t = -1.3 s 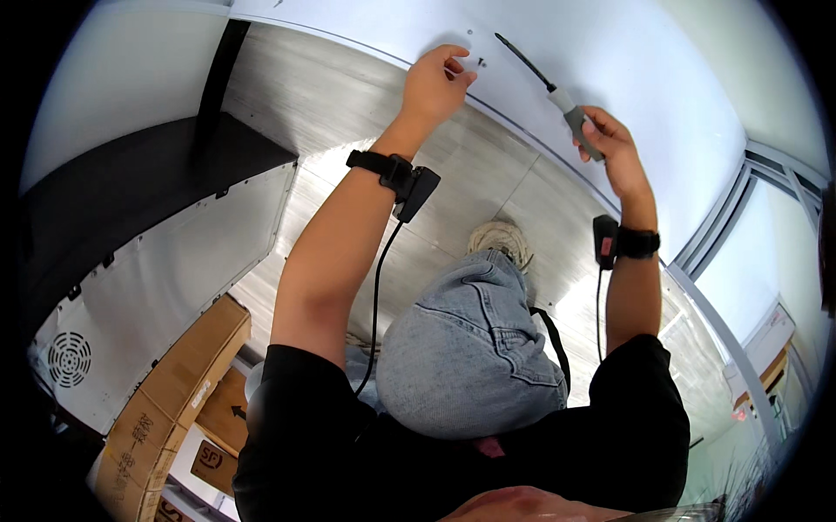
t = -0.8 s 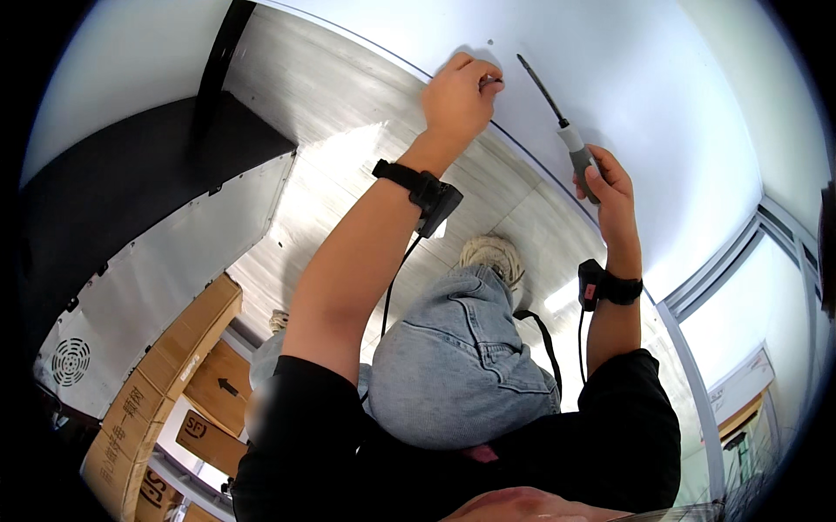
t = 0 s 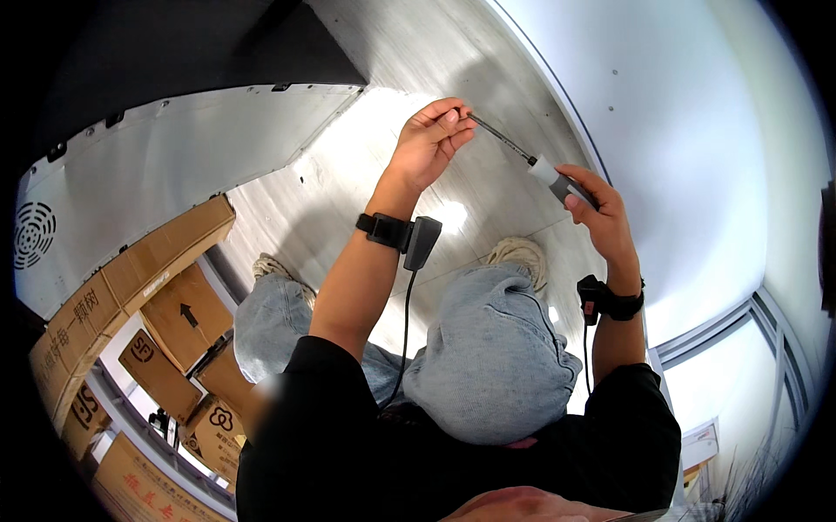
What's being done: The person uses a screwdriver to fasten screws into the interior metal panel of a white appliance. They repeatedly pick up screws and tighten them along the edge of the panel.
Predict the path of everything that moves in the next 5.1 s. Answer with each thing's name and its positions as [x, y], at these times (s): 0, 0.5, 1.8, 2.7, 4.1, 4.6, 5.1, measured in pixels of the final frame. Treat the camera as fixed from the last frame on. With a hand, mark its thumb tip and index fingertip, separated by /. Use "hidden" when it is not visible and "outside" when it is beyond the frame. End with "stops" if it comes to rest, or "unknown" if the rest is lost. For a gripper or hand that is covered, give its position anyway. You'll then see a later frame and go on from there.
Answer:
gray-handled screwdriver: [541, 167] [519, 159] [381, 143] [373, 154] stops
small dark screw: [468, 114] [441, 127] [359, 131] [355, 114] stops
left hand: [454, 112]/[462, 103] [436, 126]/[442, 118] [353, 128]/[360, 122] [352, 112]/[359, 112] stops
right hand: [567, 200]/[561, 174] [551, 183]/[542, 159] [393, 151]/[411, 141] [377, 175]/[388, 174] [388, 168]/[396, 176] stops

